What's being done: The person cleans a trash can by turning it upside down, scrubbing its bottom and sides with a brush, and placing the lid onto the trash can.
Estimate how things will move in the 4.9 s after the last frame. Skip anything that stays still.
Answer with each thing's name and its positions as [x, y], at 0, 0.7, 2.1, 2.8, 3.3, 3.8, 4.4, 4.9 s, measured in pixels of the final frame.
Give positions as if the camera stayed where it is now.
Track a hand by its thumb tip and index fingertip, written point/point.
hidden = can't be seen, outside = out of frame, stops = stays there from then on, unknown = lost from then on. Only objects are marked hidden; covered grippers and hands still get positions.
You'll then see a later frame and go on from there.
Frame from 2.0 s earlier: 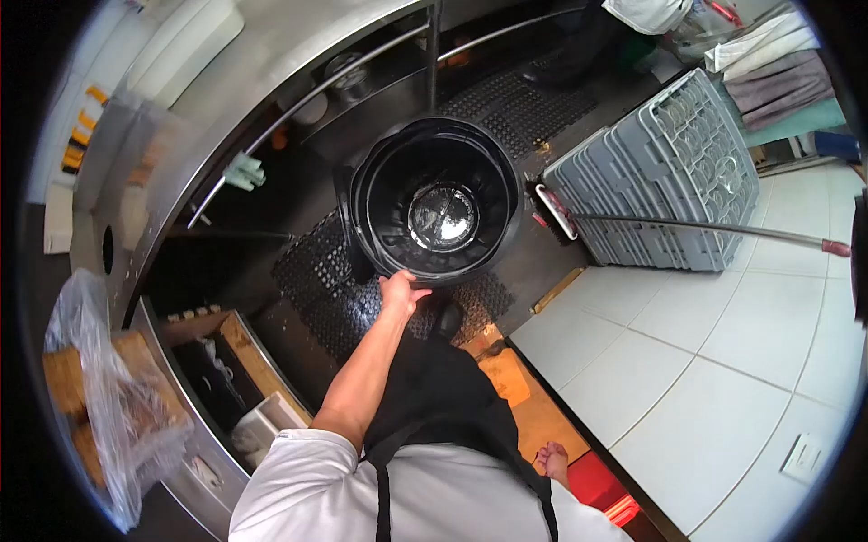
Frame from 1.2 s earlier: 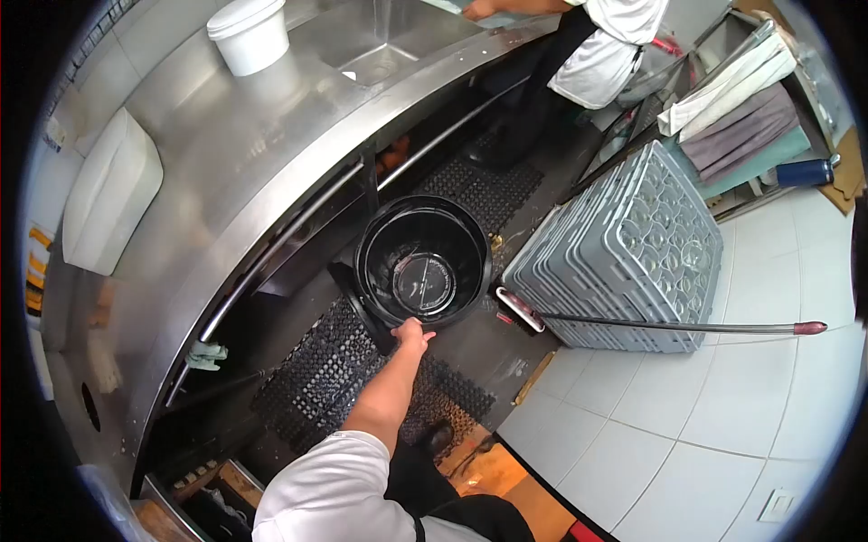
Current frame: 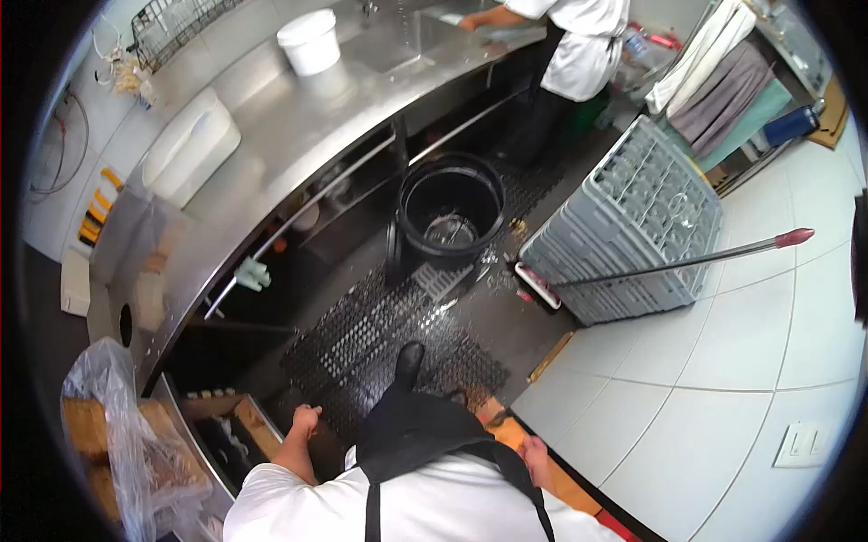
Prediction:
round black trash can lid: [393, 249] [393, 249] [393, 249] [393, 249] [393, 249] [393, 249] [393, 249] [392, 232]
left hand: [320, 408]/[316, 408] [320, 386]/[315, 382] [318, 390]/[315, 384] [321, 401]/[317, 395] [318, 403]/[315, 397] [311, 396]/[309, 391] [321, 371]/[317, 367] [317, 395]/[313, 395]
right hand: [524, 439]/[521, 443] [504, 460]/[500, 467] [491, 465]/[492, 467] [495, 473]/[495, 475] [486, 480]/[486, 482] [474, 478]/[473, 481] [451, 346]/[465, 340] [436, 257]/[444, 247]

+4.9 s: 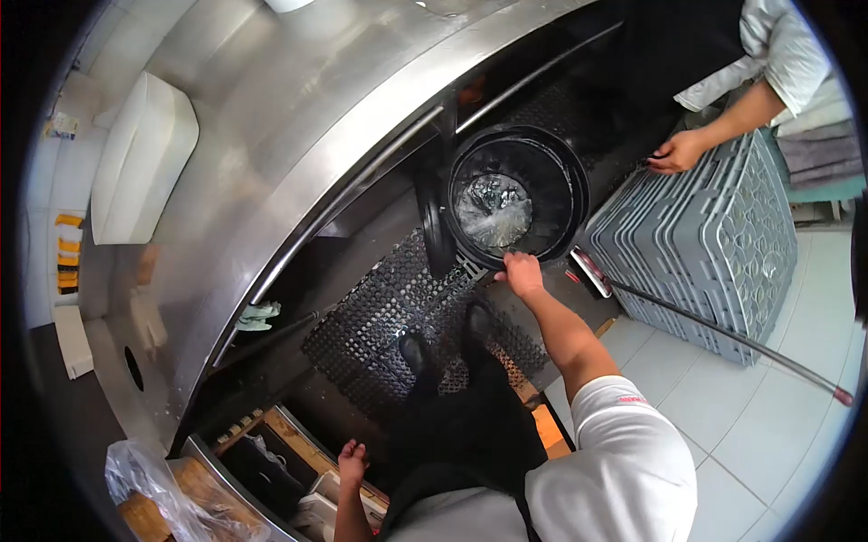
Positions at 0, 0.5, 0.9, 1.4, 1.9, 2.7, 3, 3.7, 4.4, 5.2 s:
black plastic trash can: [515, 198] [529, 253] [535, 324] [552, 358] [525, 327] [522, 306] [519, 292] [526, 284] [483, 252] [482, 262]
round black trash can lid: [433, 224] [427, 223] [457, 274] [461, 340] [436, 337] [419, 323] [416, 308] [385, 314] stops
translucent plastic tub: [308, 204] [308, 204] [308, 204] [308, 204] [308, 204] [308, 204] [308, 204] [308, 204] [308, 204] [335, 252]
left hand: [362, 444]/[355, 438] [363, 406]/[354, 398] [474, 381]/[493, 342] [556, 413]/[537, 396] [507, 286]/[492, 282] [466, 243]/[468, 249] [443, 228]/[442, 228] [439, 244]/[422, 243] [415, 243]/[416, 232] [297, 227]/[303, 216]
right hand: [497, 276]/[508, 262] [510, 304]/[542, 299] [507, 393]/[537, 388] [568, 409]/[587, 393] [562, 392]/[553, 402] [581, 367]/[576, 387] [539, 315]/[558, 328] [508, 280]/[526, 289] [556, 282]/[538, 285] [445, 289]/[450, 275]

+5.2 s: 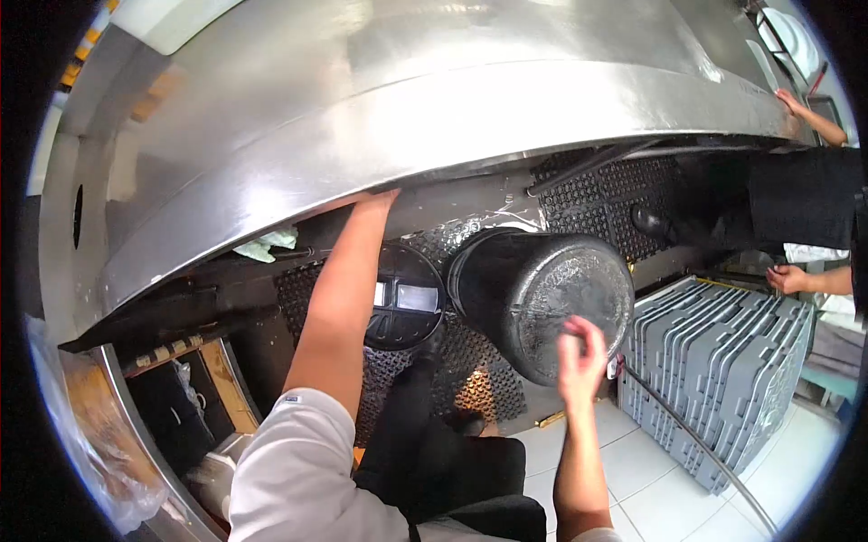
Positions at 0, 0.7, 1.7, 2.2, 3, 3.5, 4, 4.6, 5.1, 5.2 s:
black plastic trash can: [545, 301] [545, 301] [545, 301] [545, 301] [545, 301] [545, 301] [545, 301] [554, 287] [565, 296] [565, 295]
yellow scrub brush: hidden [425, 304] [611, 341] [609, 382] [577, 311] [596, 327] [591, 330] [565, 286] [628, 281] [603, 238]
translucent plastic tub: [426, 207] [445, 311] hidden hidden [416, 134] stops
metal soap bowl: hidden hidden hidden [470, 183] [559, 279] [517, 288] [476, 138] [476, 114] stops
left hand: [372, 146]/[383, 138] [411, 331]/[389, 292] [455, 105]/[478, 105] [459, 208]/[458, 189] [532, 322]/[473, 290] [499, 336]/[501, 301] [463, 166]/[469, 157] [551, 292]/[522, 252] [574, 314]/[547, 258] [578, 315]/[551, 257]
right hand: [563, 335]/[573, 320] [442, 337]/[441, 279] [621, 343]/[628, 335] [617, 374]/[625, 363] [588, 296]/[592, 296] [592, 321]/[616, 307] [578, 337]/[608, 323] [558, 308]/[581, 288] [614, 292]/[630, 276] [596, 256]/[612, 238]

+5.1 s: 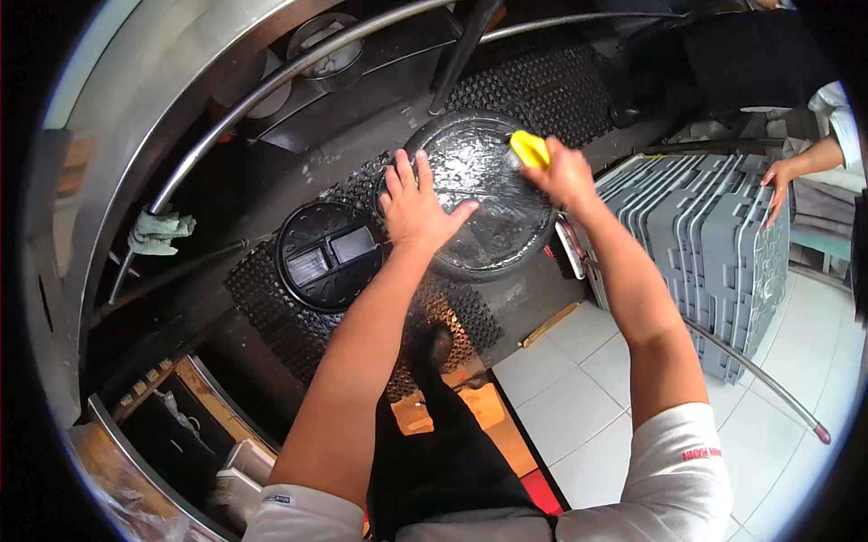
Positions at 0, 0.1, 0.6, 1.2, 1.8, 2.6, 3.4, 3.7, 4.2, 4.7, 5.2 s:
black plastic trash can: [477, 195] [477, 194] [476, 200] [479, 197] [477, 194] [468, 207] [463, 206] [472, 207] [461, 206] [467, 202] [472, 200]
yellow scrub brush: [530, 153] [476, 112] [445, 122] [545, 189] [483, 118] [479, 275] [394, 263] [512, 231] [438, 146] [402, 206] [527, 143]
left hand: [472, 204]/[417, 152] [477, 204]/[420, 150] [471, 212]/[414, 151] [472, 214]/[404, 154] [441, 193]/[391, 170] [430, 159]/[400, 124] [421, 157]/[404, 137] [431, 157]/[402, 130] [445, 247]/[378, 216] [439, 247]/[378, 212] [441, 236]/[381, 213]
right hand: [516, 169]/[532, 148] [473, 133]/[489, 111] [445, 145]/[460, 121] [536, 204]/[558, 192] [473, 135]/[497, 123] [486, 295]/[499, 276] [391, 290]/[404, 273] [510, 249]/[531, 237] [431, 165]/[456, 143] [409, 229]/[423, 194] [507, 138]/[534, 132]

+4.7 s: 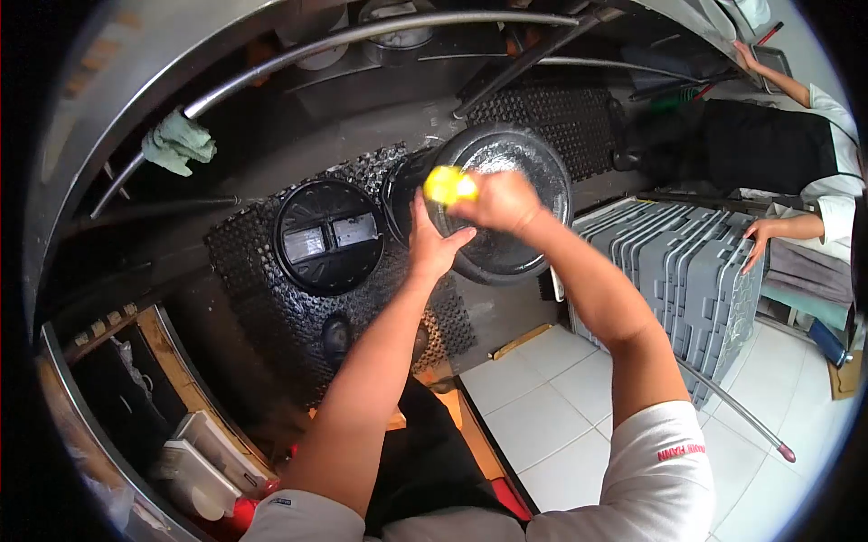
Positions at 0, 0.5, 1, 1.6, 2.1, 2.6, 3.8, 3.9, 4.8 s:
black plastic trash can: [488, 203] [494, 203] [486, 206] [479, 211] [472, 213] [491, 216] [509, 212] stops
yellow scrub brush: [452, 187] [565, 160] [504, 175] [558, 208] [555, 199] [523, 279] [483, 250] [562, 242] [577, 224]
left hand: [473, 234]/[418, 189] [474, 225]/[420, 191] [465, 229]/[413, 197] [472, 233]/[414, 202] [418, 201]/[410, 183] [479, 162]/[458, 135] [478, 159]/[459, 134] [486, 166]/[477, 140] [516, 263]/[512, 185]
right hand: [455, 209]/[472, 180] [551, 151]/[570, 153] [496, 192]/[519, 181] [544, 206]/[567, 204] [539, 188]/[562, 187] [513, 292]/[534, 282] [484, 264]/[507, 263] [539, 250]/[554, 254] [565, 228]/[582, 234]

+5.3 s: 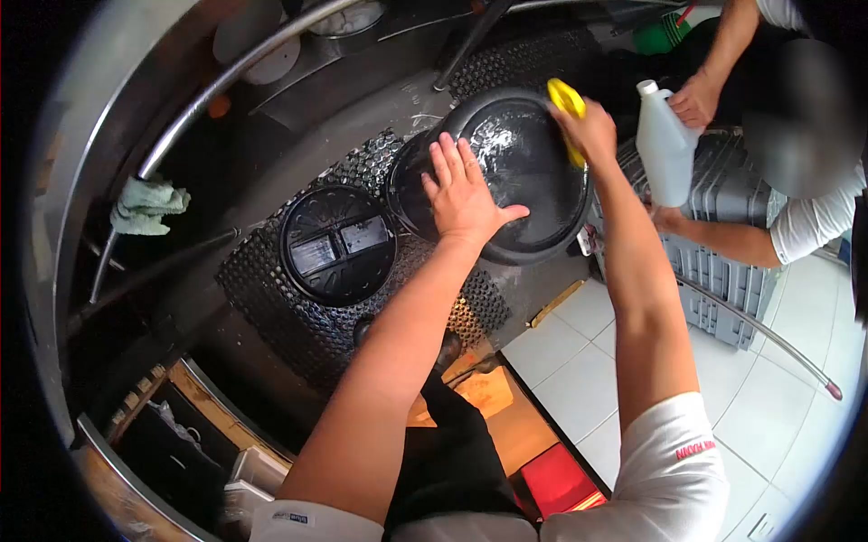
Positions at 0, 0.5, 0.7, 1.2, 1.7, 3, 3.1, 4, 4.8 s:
black plastic trash can: [502, 176] [481, 181] [487, 191] [472, 190] [455, 194] [521, 179] [527, 183] [533, 167] [542, 169]
yellow scrub brush: [567, 114] [519, 96] [533, 182] [492, 121] [467, 120] [473, 215] [468, 222] [563, 83] [597, 153]
left hand: [525, 211]/[458, 140] [507, 196]/[435, 138] [472, 199]/[408, 167] [481, 212]/[417, 177] [480, 211]/[420, 189] [522, 186]/[527, 128] [522, 186]/[528, 128] [518, 191]/[517, 122] [523, 191]/[498, 95]
right hand: [551, 107]/[571, 108] [500, 95]/[531, 94] [519, 188]/[547, 179] [474, 134]/[503, 126] [456, 137]/[483, 115] [433, 230]/[438, 230] [438, 237]/[447, 232] [556, 75]/[550, 76] [592, 164]/[603, 167]

